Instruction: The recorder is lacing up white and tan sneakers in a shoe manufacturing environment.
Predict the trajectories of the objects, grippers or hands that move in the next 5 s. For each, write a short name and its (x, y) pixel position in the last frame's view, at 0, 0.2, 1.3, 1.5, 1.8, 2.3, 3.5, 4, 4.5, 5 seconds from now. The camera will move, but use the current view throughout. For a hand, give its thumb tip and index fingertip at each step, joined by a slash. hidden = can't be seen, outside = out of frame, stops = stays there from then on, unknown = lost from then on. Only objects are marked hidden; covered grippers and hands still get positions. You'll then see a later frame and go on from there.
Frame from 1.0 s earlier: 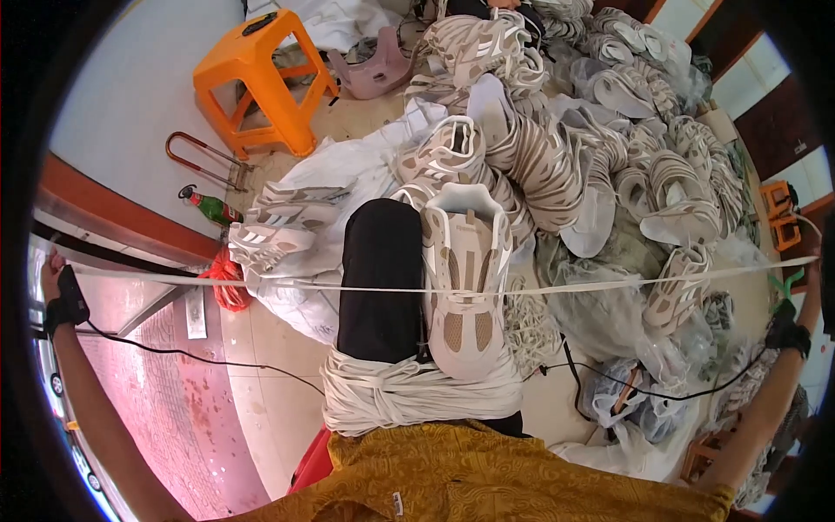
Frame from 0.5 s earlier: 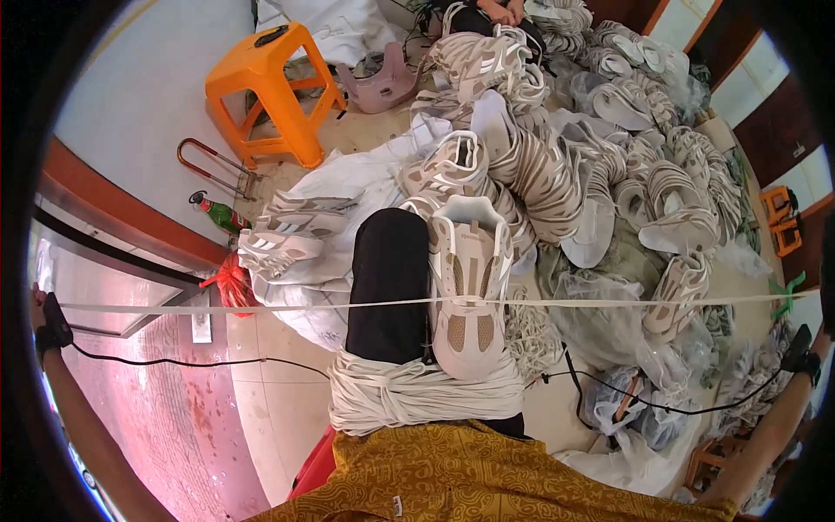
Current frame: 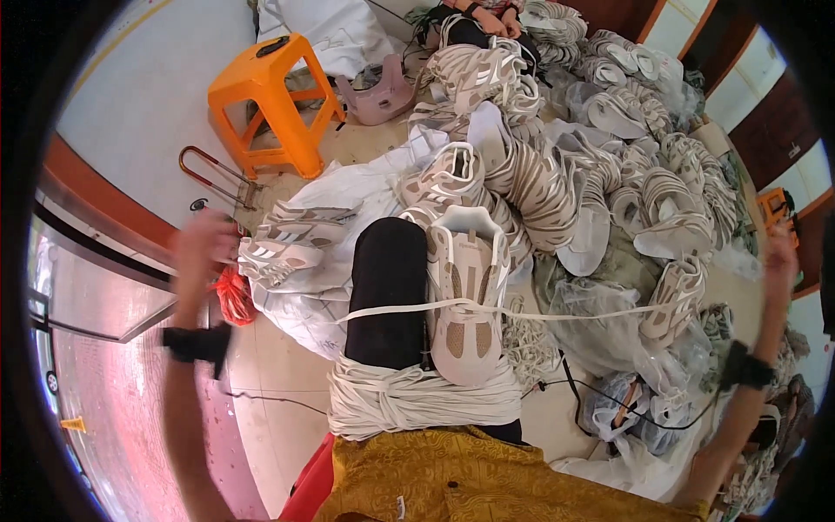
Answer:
white and tan sneaker: (466, 299) (466, 299) (461, 299) (456, 299) (448, 300) (440, 300) (439, 309) (440, 309) (456, 307) (452, 311)
left hand: (213, 222)/(224, 216) (410, 272)/(416, 269) (440, 312)/(440, 304) (441, 304)/(436, 295) (441, 302)/(438, 310) (458, 295)/(453, 296) (475, 306)/(471, 302) (441, 251)/(439, 249) (433, 260)/(435, 257) (207, 245)/(203, 247)
right hand: (781, 244)/(780, 226) (555, 277)/(549, 279) (463, 301)/(462, 310) (487, 298)/(483, 306) (489, 312)/(485, 310) (489, 311)/(488, 310) (495, 307)/(501, 296) (492, 311)/(499, 294) (469, 297)/(466, 307) (664, 247)/(659, 250)

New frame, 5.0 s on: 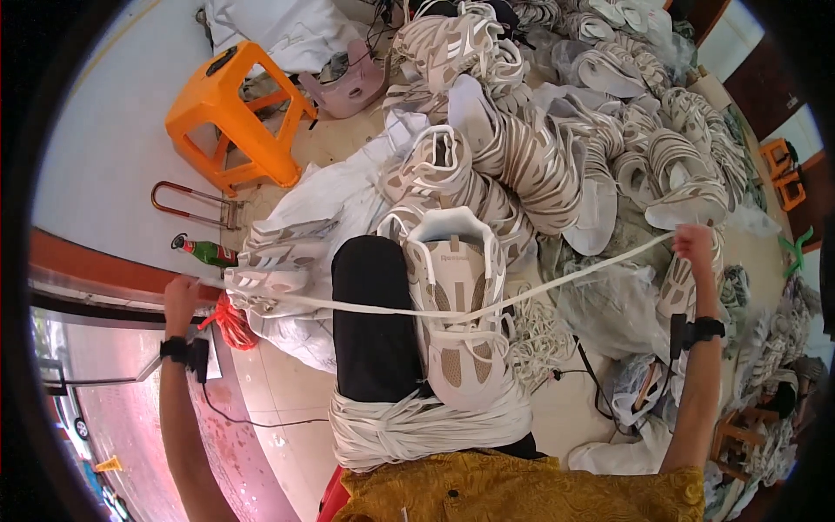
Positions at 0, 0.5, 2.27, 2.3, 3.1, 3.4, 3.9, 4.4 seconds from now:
flat white shoelace: (459, 318) (478, 326) (467, 318) (470, 318) (469, 317) (470, 316) (469, 314) (460, 313)
left hand: (191, 280)/(188, 283) (456, 337)/(465, 330) (425, 315)/(426, 309) (425, 315)/(426, 307) (413, 283)/(403, 281) (414, 281)/(403, 280) (379, 274)/(369, 275) (241, 252)/(235, 252)
right hand: (683, 227)/(677, 229) (490, 314)/(484, 296) (555, 288)/(552, 273) (536, 306)/(531, 288) (513, 336)/(516, 332) (530, 297)/(525, 295) (531, 316)/(540, 314) (531, 313)/(529, 304)

